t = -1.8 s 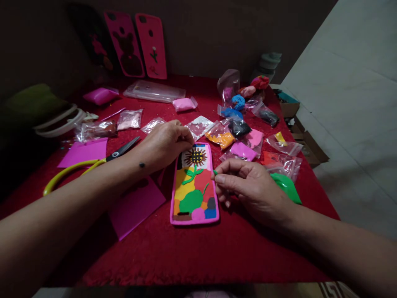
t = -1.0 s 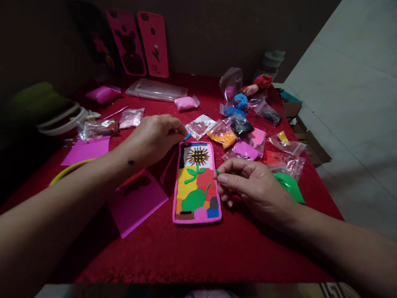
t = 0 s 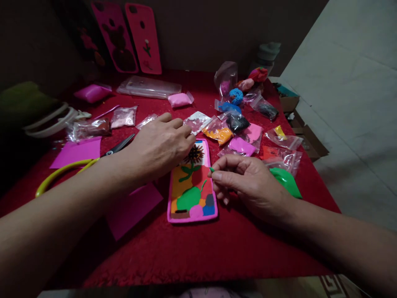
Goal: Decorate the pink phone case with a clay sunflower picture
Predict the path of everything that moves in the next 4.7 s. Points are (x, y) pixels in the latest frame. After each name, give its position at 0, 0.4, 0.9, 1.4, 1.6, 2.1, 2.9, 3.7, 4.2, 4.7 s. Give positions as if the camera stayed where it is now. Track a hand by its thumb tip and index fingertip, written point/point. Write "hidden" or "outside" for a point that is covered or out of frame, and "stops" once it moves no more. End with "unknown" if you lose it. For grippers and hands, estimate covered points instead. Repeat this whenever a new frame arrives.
thin green clay strip: (212, 171) (213, 170) (212, 170) (214, 168) (214, 168) (219, 166) (217, 190) hidden hidden (223, 176)
left hand: (187, 144)/(182, 149) (186, 141)/(184, 144) (150, 127)/(141, 133) (143, 117)/(149, 121) (169, 125)/(170, 144) (202, 236)/(229, 289) (215, 181)/(223, 191) (218, 186)/(224, 192) (215, 197)/(213, 209) unknown
right hand: (206, 177)/(215, 180) (206, 176)/(215, 179) (209, 173)/(215, 179) (209, 173)/(216, 178) (209, 173)/(216, 178) (214, 173)/(217, 178) (216, 184)/(217, 196) (212, 186)/(217, 194) (216, 185)/(218, 189) (220, 177)/(219, 179)

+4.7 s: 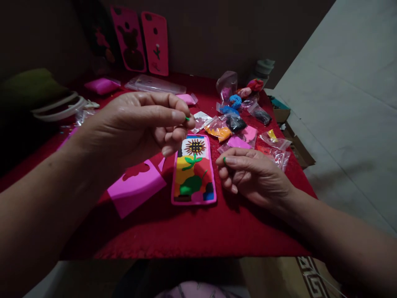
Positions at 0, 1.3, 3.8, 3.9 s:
right hand: (222, 159)/(220, 163) (223, 159)/(225, 163) (215, 165)/(219, 169) (214, 165)/(218, 169)

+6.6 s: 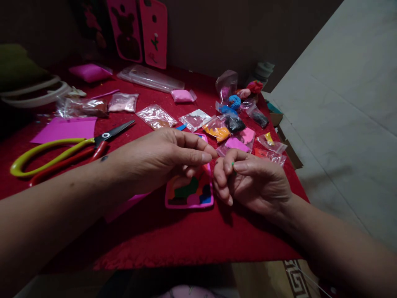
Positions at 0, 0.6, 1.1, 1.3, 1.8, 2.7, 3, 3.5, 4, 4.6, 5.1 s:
thin green clay strip: (233, 165) (237, 168) (234, 166) (234, 165) (224, 164) (221, 164) (223, 165) (233, 161) (230, 162) (232, 158) (232, 154)
left hand: (213, 160)/(217, 159) (213, 161)/(216, 160) (213, 162)/(217, 162) (214, 161)/(218, 161) (217, 165)/(222, 158) (220, 157)/(219, 165) (216, 150)/(212, 162) (214, 150)/(207, 160) (214, 152)/(210, 157) (213, 153)/(212, 157) (217, 156)/(217, 160)
right hand: (234, 165)/(234, 173) (239, 161)/(235, 172) (236, 166)/(235, 170) (236, 164)/(234, 169) (226, 160)/(220, 172) (222, 161)/(220, 172) (222, 164)/(219, 170) (229, 165)/(231, 173) (231, 156)/(221, 167) (233, 158)/(226, 166) (231, 153)/(222, 155)

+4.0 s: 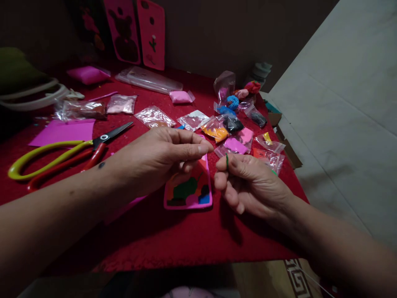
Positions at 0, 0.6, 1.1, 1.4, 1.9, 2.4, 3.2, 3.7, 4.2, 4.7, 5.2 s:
thin green clay strip: (227, 162) (229, 158) (229, 155) (229, 150) (221, 156) (221, 154) (222, 155) (223, 155) (220, 162) (221, 158) (229, 148)
left hand: (212, 153)/(208, 158) (211, 153)/(210, 157) (214, 157)/(214, 161) (220, 162)/(218, 165) (228, 158)/(215, 167) (220, 157)/(210, 169) (227, 165)/(214, 170) (221, 163)/(208, 174) (219, 162)/(211, 172) (217, 162)/(209, 174) (211, 151)/(214, 159)
right hand: (228, 157)/(218, 168) (230, 158)/(224, 167) (228, 154)/(220, 156) (228, 146)/(222, 151) (223, 154)/(218, 151) (221, 153)/(218, 147) (220, 155)/(224, 157) (218, 158)/(216, 153) (221, 156)/(222, 155) (216, 159)/(214, 155) (221, 149)/(231, 166)

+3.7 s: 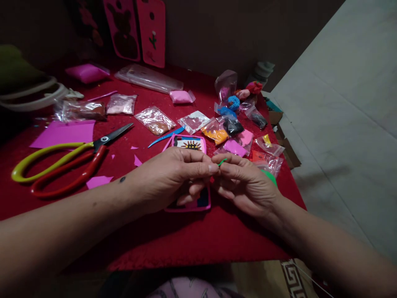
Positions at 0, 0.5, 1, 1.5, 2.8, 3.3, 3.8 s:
thin green clay strip: (222, 162) (219, 168) (221, 164) (229, 155) (227, 161) (220, 163) (218, 165)
left hand: (221, 169)/(207, 181) (219, 168)/(211, 178) (216, 168)/(208, 180) (211, 157)/(213, 165) (201, 149)/(202, 151) (217, 170)/(206, 180) (216, 168)/(206, 181)
right hand: (218, 167)/(216, 160) (220, 164)/(222, 162) (216, 166)/(214, 161) (220, 157)/(230, 172) (220, 163)/(220, 166) (214, 166)/(214, 162) (219, 161)/(216, 159)

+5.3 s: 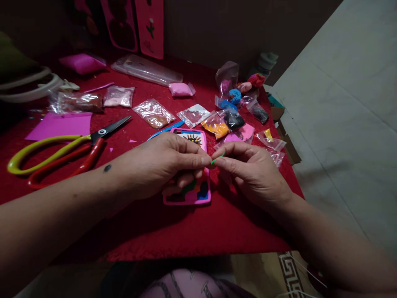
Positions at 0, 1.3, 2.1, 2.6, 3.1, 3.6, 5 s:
thin green clay strip: (217, 159) (207, 161) (194, 175) stops
left hand: (215, 162)/(202, 177) (192, 127)/(184, 134) (182, 127)/(168, 136) (189, 130)/(170, 138) (189, 130)/(171, 138) (189, 130)/(172, 137) (182, 121)/(174, 132)
right hand: (213, 158)/(214, 157) (201, 164)/(205, 163) (194, 173)/(193, 175) (195, 173)/(194, 176) (195, 173)/(195, 171) (199, 163)/(201, 163) (211, 165)/(195, 167)

